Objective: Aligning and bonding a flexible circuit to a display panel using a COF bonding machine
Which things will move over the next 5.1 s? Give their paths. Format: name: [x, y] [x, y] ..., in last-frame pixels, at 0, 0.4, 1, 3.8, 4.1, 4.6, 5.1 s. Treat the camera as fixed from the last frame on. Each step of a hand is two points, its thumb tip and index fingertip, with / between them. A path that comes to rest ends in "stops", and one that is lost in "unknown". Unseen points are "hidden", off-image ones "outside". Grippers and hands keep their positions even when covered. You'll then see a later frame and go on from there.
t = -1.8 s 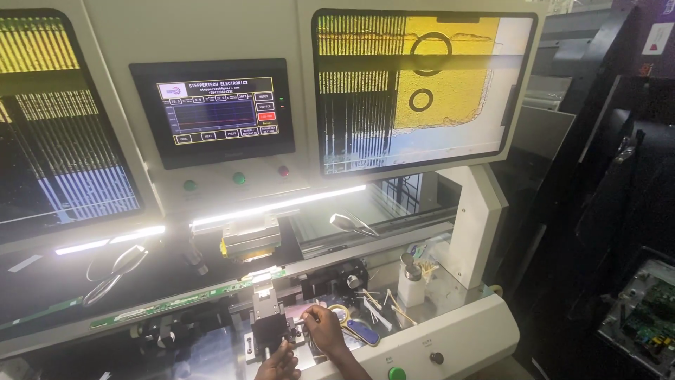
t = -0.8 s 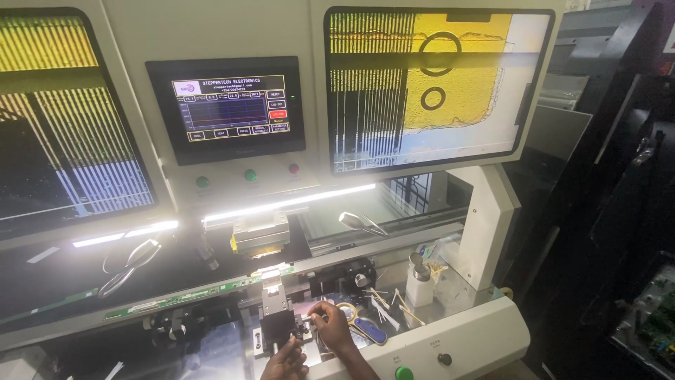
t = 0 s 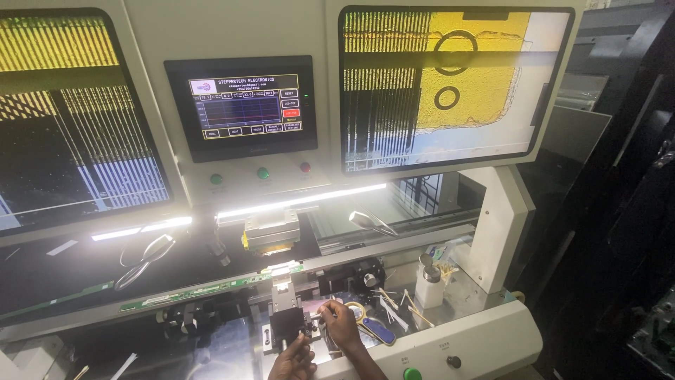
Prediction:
left hand: [304, 333]/[307, 339] [303, 333]/[307, 339] [304, 333]/[308, 339] [300, 336]/[295, 328] [299, 336]/[297, 329] [297, 335]/[302, 341] [299, 343]/[302, 342]

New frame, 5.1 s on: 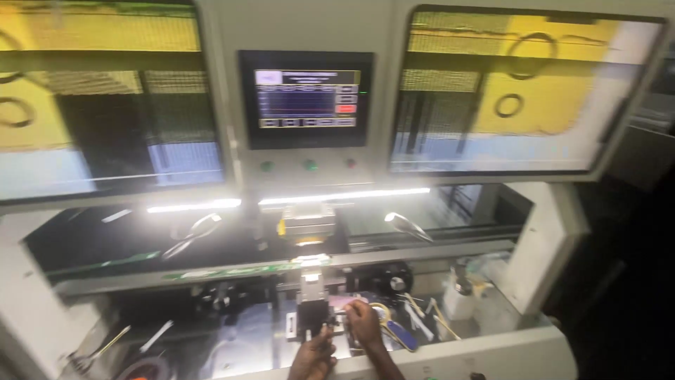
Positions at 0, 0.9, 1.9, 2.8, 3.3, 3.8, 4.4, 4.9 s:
left hand: [328, 331]/[331, 331] [325, 325]/[328, 332] [326, 326]/[330, 333] [325, 326]/[329, 332] [322, 329]/[328, 333] [303, 337]/[314, 344] stops

